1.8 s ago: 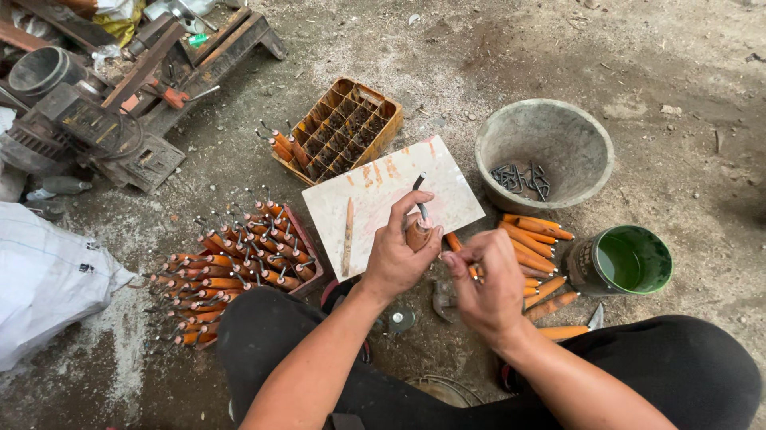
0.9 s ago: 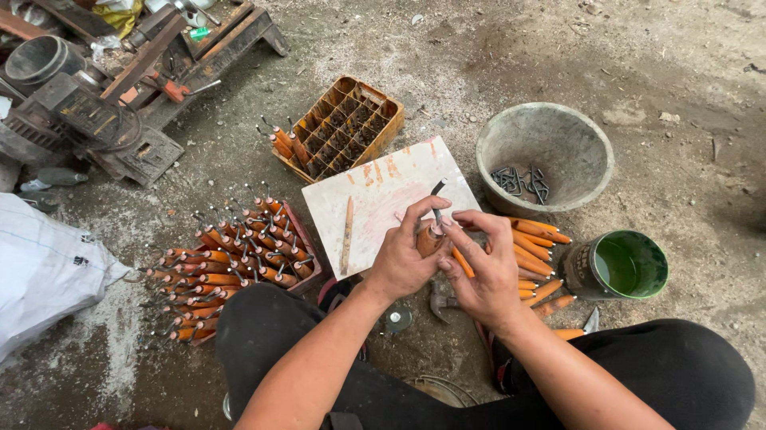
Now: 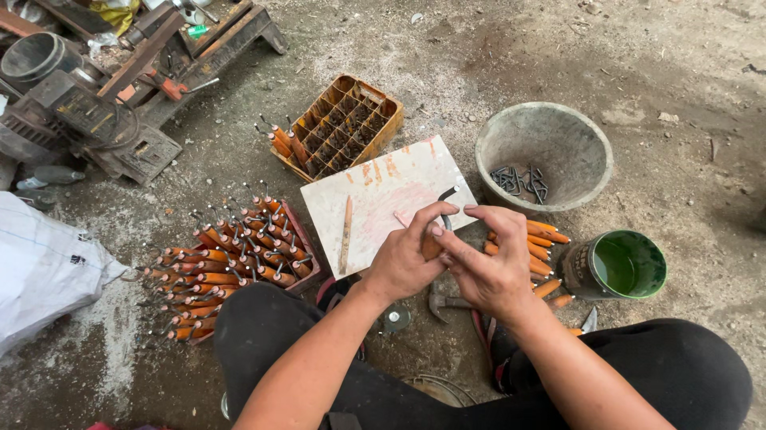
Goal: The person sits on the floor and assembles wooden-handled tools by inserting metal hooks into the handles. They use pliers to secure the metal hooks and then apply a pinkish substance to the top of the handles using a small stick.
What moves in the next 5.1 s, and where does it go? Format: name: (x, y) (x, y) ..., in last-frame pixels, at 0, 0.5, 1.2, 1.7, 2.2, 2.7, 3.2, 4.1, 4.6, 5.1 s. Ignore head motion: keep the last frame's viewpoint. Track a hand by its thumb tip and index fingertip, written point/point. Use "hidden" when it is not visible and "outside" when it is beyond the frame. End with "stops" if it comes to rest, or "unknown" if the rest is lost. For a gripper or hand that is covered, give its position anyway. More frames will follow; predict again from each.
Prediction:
wooden-handled hook tool: (432, 244) (441, 247) (444, 247) (440, 244) (445, 247) (440, 242) (433, 232) (428, 229) (432, 228) (438, 233)
left hand: (455, 258)/(449, 205) (453, 260)/(459, 211) (446, 261)/(461, 212) (445, 257)/(458, 209) (450, 261)/(465, 211) (452, 254)/(458, 201) (451, 238)/(443, 189) (454, 230)/(436, 184) (456, 232)/(435, 189) (455, 233)/(439, 193)
right hand: (446, 254)/(440, 232) (455, 263)/(454, 233) (456, 265)/(468, 235) (458, 256)/(457, 225) (459, 263)/(460, 234) (452, 253)/(460, 227) (447, 259)/(449, 217) (459, 245)/(480, 216) (429, 265)/(456, 212) (438, 258)/(458, 212)

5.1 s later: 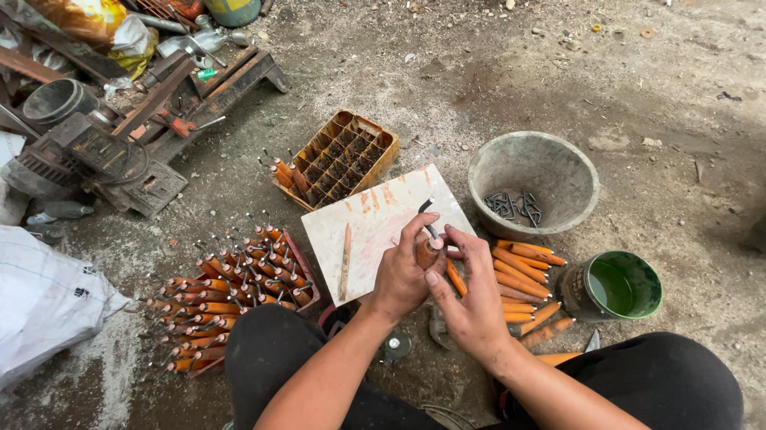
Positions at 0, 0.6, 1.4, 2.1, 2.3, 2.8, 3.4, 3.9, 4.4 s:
right hand: (430, 275)/(448, 231) (429, 277)/(446, 230) (432, 270)/(440, 228) (435, 263)/(433, 237) (436, 262)/(437, 240) (438, 264)/(442, 235) (440, 261)/(435, 238) (441, 267)/(431, 244) (436, 278)/(438, 238)

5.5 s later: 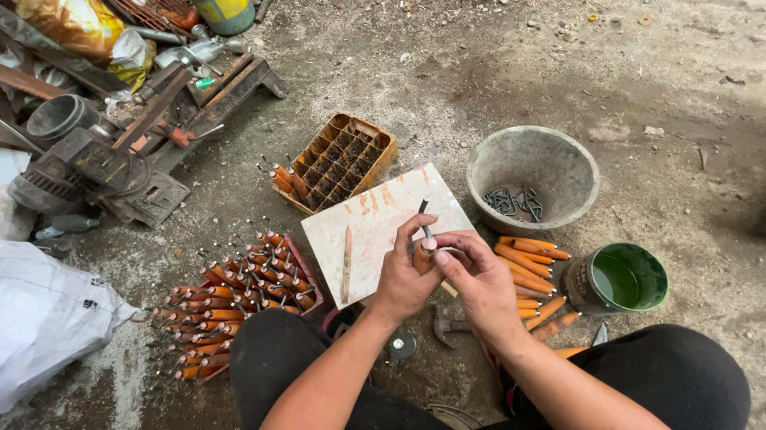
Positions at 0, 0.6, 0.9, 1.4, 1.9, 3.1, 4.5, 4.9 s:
wooden-handled hook tool: (424, 256) (429, 259) (426, 255) (427, 254) (427, 257) (418, 252) (408, 252) (410, 252)
left hand: (452, 259)/(433, 219) (451, 265)/(439, 224) (449, 257)/(434, 218) (452, 258)/(434, 217) (450, 260)/(432, 217) (443, 252)/(423, 213) (439, 250)/(418, 212) (438, 256)/(420, 214)
right hand: (443, 257)/(435, 242) (450, 248)/(445, 244) (456, 247)/(447, 237) (447, 250)/(438, 244) (445, 251)/(441, 242) (429, 267)/(431, 231) (413, 277)/(409, 246) (416, 270)/(414, 239)

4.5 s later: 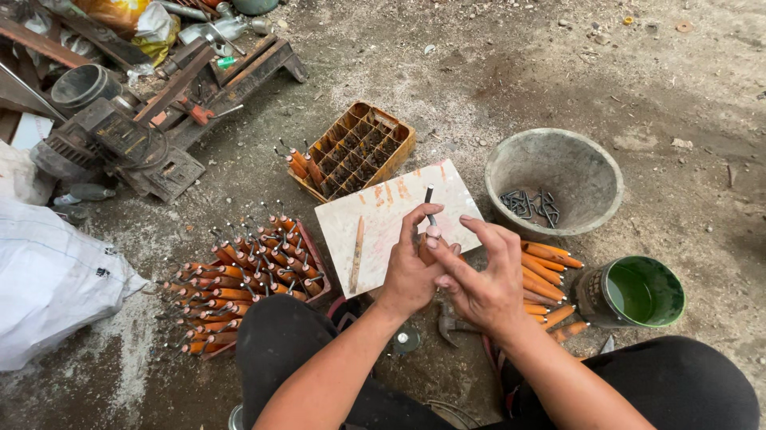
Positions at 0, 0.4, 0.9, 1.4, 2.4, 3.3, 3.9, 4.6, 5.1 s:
wooden-handled hook tool: (429, 247) (430, 247) (425, 243) (435, 234) (427, 252) (397, 291) (398, 285) (402, 287) (235, 225)
left hand: (459, 248)/(441, 208) (458, 253)/(443, 210) (454, 244)/(428, 196) (413, 215)/(364, 173) outside/(307, 388) (422, 298)/(382, 240) (423, 288)/(385, 237) (421, 305)/(376, 268) (235, 227)/(212, 208)
right hand: (433, 274)/(432, 242) (437, 267)/(437, 235) (445, 260)/(464, 214) (423, 252)/(422, 260) (413, 277)/(415, 269) (396, 340)/(385, 300) (395, 332)/(388, 301) (397, 328)/(393, 309) (399, 331)/(403, 312)

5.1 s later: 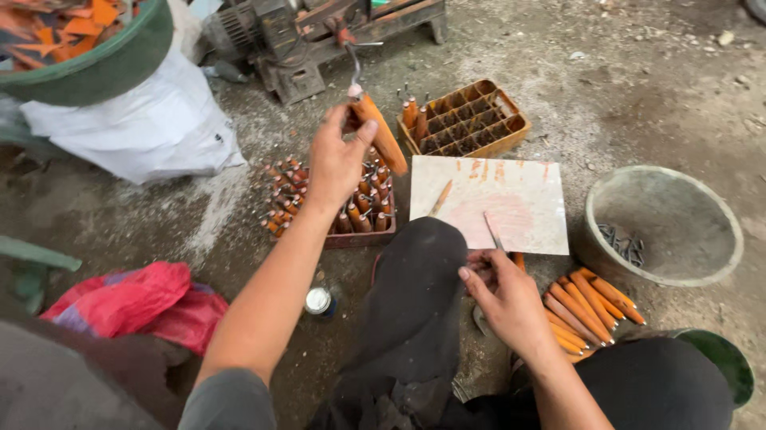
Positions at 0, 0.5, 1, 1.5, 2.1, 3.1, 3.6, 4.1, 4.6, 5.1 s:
wooden-handled hook tool: (373, 125) (409, 115) (406, 120) (405, 126) (410, 132) (419, 135) stops
pink-tipped applicator stick: (493, 233) (493, 233) (493, 233) (493, 233) (493, 233) (488, 241) (487, 243) (496, 243) (505, 242) (512, 243)
left hand: (375, 125)/(363, 104) (410, 112)/(405, 99) (408, 124)/(400, 115) (410, 133)/(400, 127) (409, 139)/(404, 132) (361, 164)/(368, 161) (391, 312)/(400, 283) (434, 215)/(423, 222) (419, 237)/(421, 244) (423, 231)/(415, 236)
right hand: (464, 275)/(472, 263) (482, 292)/(494, 280) (480, 304)/(491, 296) (476, 310)/(489, 304) (476, 308)/(488, 298) (498, 268)/(507, 271) (488, 258)/(496, 259) (503, 261)/(505, 265) (503, 263)/(508, 268) (509, 263)/(507, 270)

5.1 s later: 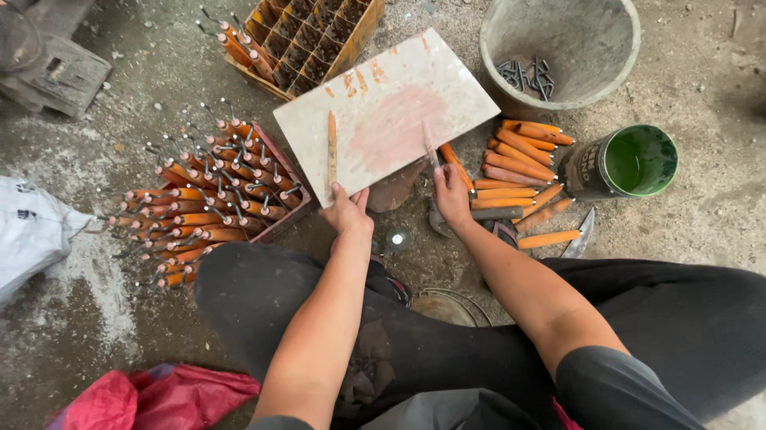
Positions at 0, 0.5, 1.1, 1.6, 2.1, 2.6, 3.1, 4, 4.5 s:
white tile with pink smear: (385, 119) (390, 156) (396, 172) (399, 165) (399, 158) (398, 155) (395, 159) (392, 159) (386, 158)
pink-tipped applicator stick: (431, 147) (494, 140) (488, 141) (430, 174) (431, 178) (448, 202) (431, 174) (438, 160) (449, 195)
pointed wooden stick: (332, 153) (330, 194) (338, 215) (336, 210) (336, 202) (334, 197) (330, 196) stops
left hand: (336, 186)/(332, 192) (333, 218)/(331, 222) (351, 221)/(374, 202) (358, 213)/(380, 198) (360, 209)/(382, 198) (356, 204)/(377, 194) (353, 200)/(375, 190) stops
right hand: (438, 169)/(439, 175) (475, 150)/(462, 162) (477, 159)/(469, 175) (437, 192)/(439, 205) (440, 199)/(444, 208) (460, 225)/(467, 238) (439, 196)/(441, 205) (445, 184)/(447, 186) (454, 221)/(458, 218)

